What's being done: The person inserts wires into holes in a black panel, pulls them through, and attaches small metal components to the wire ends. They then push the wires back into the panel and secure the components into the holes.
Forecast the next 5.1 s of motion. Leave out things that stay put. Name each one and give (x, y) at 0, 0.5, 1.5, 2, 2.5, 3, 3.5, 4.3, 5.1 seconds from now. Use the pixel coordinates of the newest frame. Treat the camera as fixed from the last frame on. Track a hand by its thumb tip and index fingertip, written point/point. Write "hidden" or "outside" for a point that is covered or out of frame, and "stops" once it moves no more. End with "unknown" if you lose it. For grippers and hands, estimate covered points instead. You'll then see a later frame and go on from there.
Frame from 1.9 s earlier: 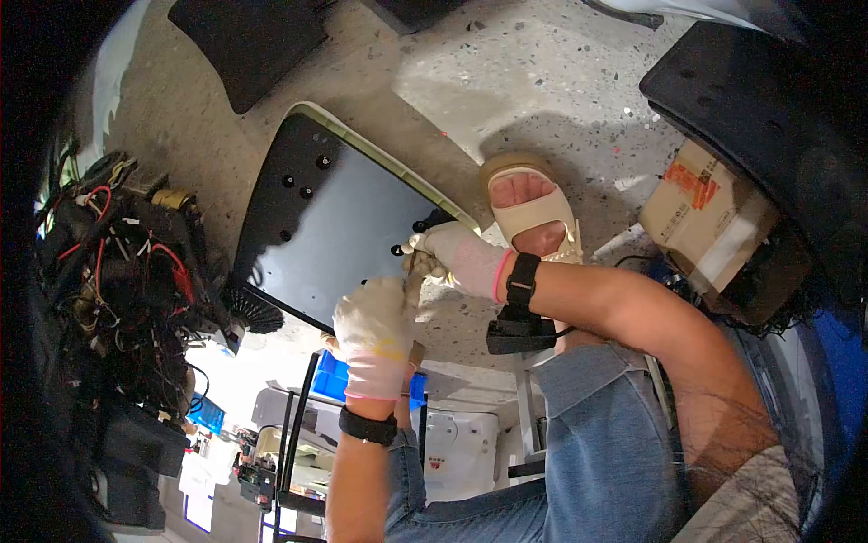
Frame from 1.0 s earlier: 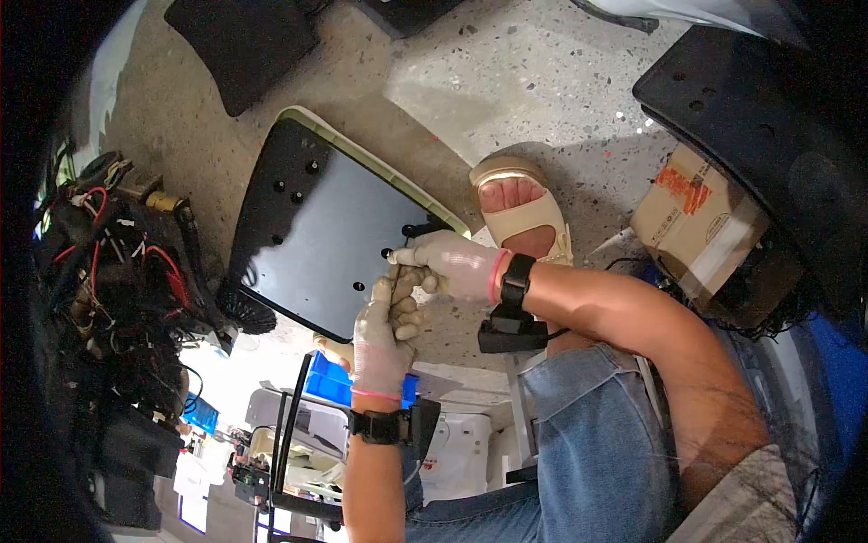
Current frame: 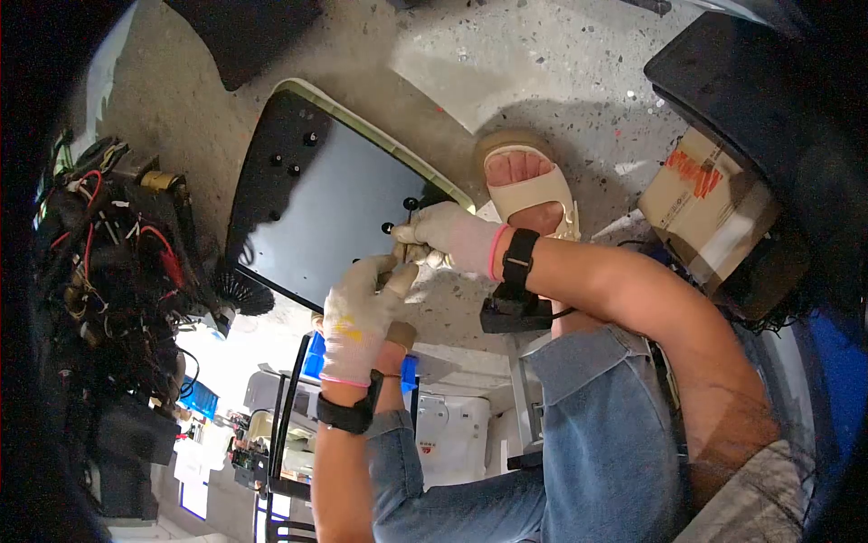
left hand: (412, 268)/(390, 268) (427, 266)/(394, 275) (400, 252)/(421, 259) (422, 268)/(389, 274) (396, 247)/(418, 253) (425, 265)/(403, 279) (382, 244)/(393, 255) (383, 250)/(387, 254) (388, 251)/(382, 245)
right hand: (390, 233)/(401, 256) (388, 233)/(403, 255) (395, 230)/(402, 249) (389, 230)/(401, 250) (395, 223)/(407, 244) (386, 231)/(403, 251) (393, 219)/(397, 239) stops

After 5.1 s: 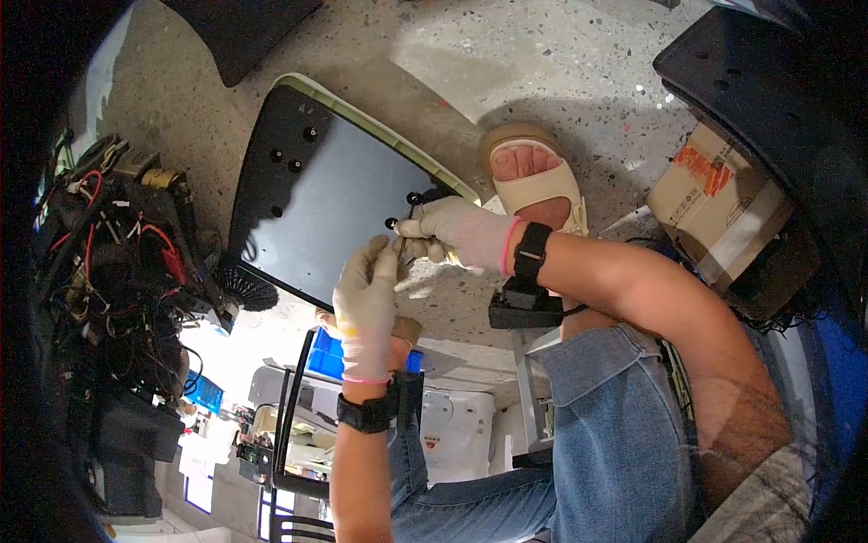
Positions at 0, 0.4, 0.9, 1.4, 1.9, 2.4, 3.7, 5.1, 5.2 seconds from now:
thin metal hex key: (403, 242) (410, 238) (403, 244) (286, 220) (273, 209) hidden hidden (287, 187) (283, 193)
left hand: (392, 248)/(385, 242) (422, 263)/(407, 248) (408, 265)/(393, 251) (280, 254)/(275, 252) (273, 215)/(264, 213) (267, 205)/(281, 204) (257, 213)/(263, 195) (275, 180)/(288, 191) (272, 184)/(285, 191)
right hand: (396, 230)/(403, 240) (394, 229)/(408, 246) (394, 229)/(403, 245) (381, 240)/(390, 251) (389, 222)/(390, 233) (383, 219)/(385, 228) (253, 224)/(259, 201) (281, 189)/(295, 185) (268, 188)/(284, 195)

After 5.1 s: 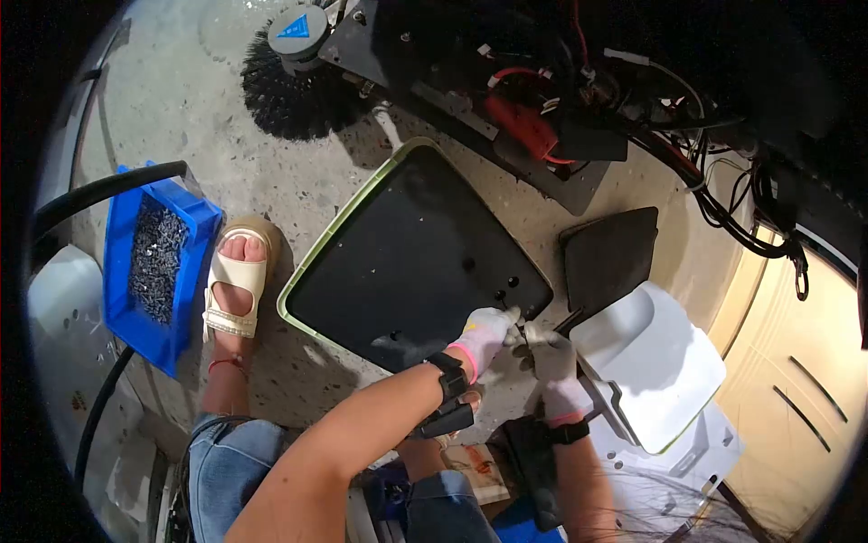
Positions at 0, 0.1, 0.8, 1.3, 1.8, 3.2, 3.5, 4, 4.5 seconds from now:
left hand: (519, 308)/(517, 329) (518, 306)/(517, 327) (519, 308)/(520, 326) (522, 309)/(520, 325) (516, 300)/(517, 319) (515, 301)/(523, 313) stops
right hand: (526, 334)/(523, 341) (531, 326)/(522, 336) (522, 333)/(522, 341) (538, 327)/(517, 344) (526, 330)/(529, 326) (530, 348)/(531, 329) (523, 349)/(524, 331) (532, 338)/(534, 325) (534, 341)/(538, 323)

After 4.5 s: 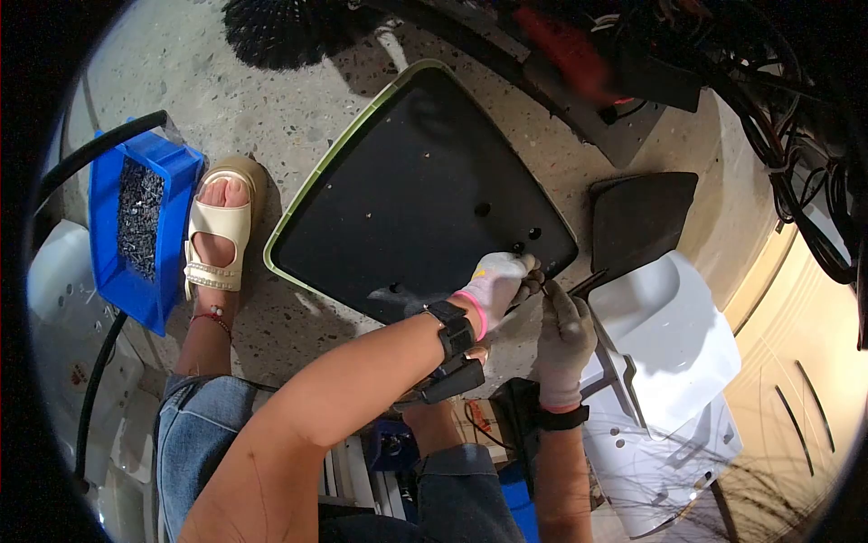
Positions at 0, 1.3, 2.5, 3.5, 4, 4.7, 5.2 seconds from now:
thin metal hex key: (544, 282) (557, 276) (566, 259) (567, 261) (569, 267) (568, 263) (560, 263)
left hand: (534, 257)/(539, 270) (547, 256)/(556, 269) (552, 243)/(559, 255) stops
right hand: (552, 307)/(559, 287) (570, 289)/(566, 288) (580, 279)/(586, 259) (573, 275)/(568, 299) (573, 283)/(573, 279) (574, 271)/(568, 270) (564, 284)/(569, 274)

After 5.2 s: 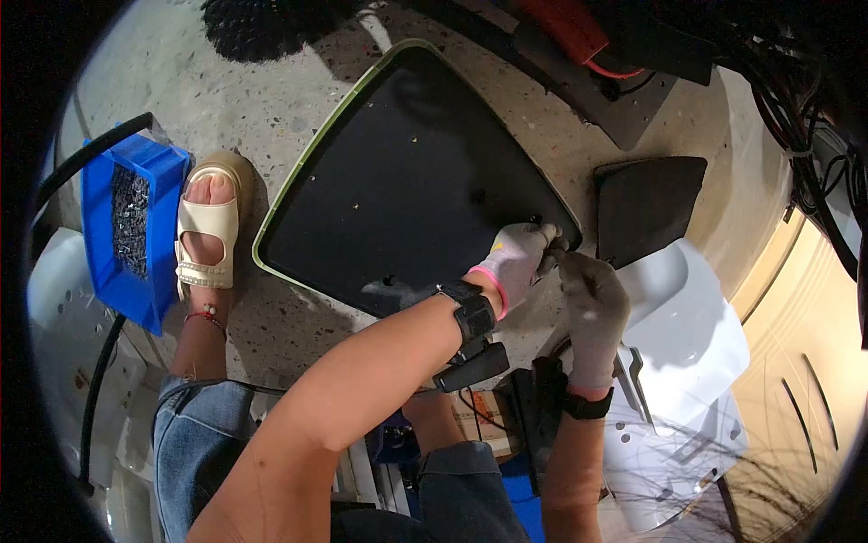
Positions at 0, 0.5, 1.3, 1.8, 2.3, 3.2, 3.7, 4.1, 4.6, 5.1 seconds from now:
thin metal hex key: (562, 252) (567, 262) (568, 259) (559, 249) (562, 259) (553, 256) (565, 252) (562, 238) (560, 222) (569, 251)
left hand: (557, 227)/(562, 239) (550, 227)/(558, 237) (554, 228)/(561, 238) (556, 227)/(563, 240) (557, 227)/(562, 243) (553, 225)/(558, 240) (551, 227)/(557, 239) (549, 225)/(556, 235) (527, 226)/(519, 224) (471, 251)/(518, 188)
right hand: (566, 275)/(571, 264) (590, 256)/(574, 286) (578, 275)/(578, 270) (574, 276)/(574, 261) (570, 279)/(572, 269) (560, 282)/(567, 263) (572, 259)/(564, 255) (586, 237)/(610, 221) (580, 238)/(582, 226) (580, 263)/(576, 273)

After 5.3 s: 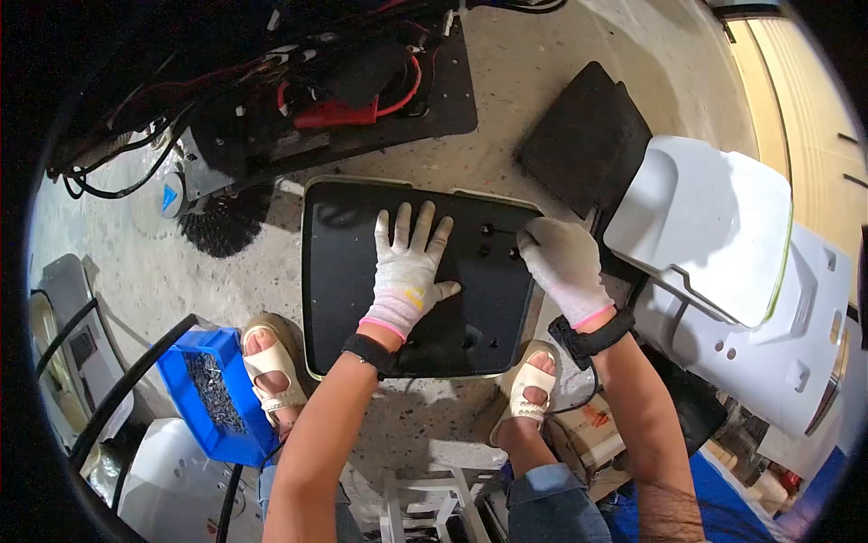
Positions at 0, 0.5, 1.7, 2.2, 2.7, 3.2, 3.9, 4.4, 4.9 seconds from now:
thin metal hex key: (509, 232) (508, 234) (464, 241) (497, 254) (499, 273) (519, 280) (534, 290) hidden hidden
right hand: (526, 235)/(536, 245) (528, 246)/(539, 253) (465, 247)/(475, 228) (493, 250)/(474, 254) (502, 268)/(488, 278) (522, 269)/(509, 279) (525, 271)/(511, 279) (528, 257)/(531, 260) (527, 253)/(522, 264)

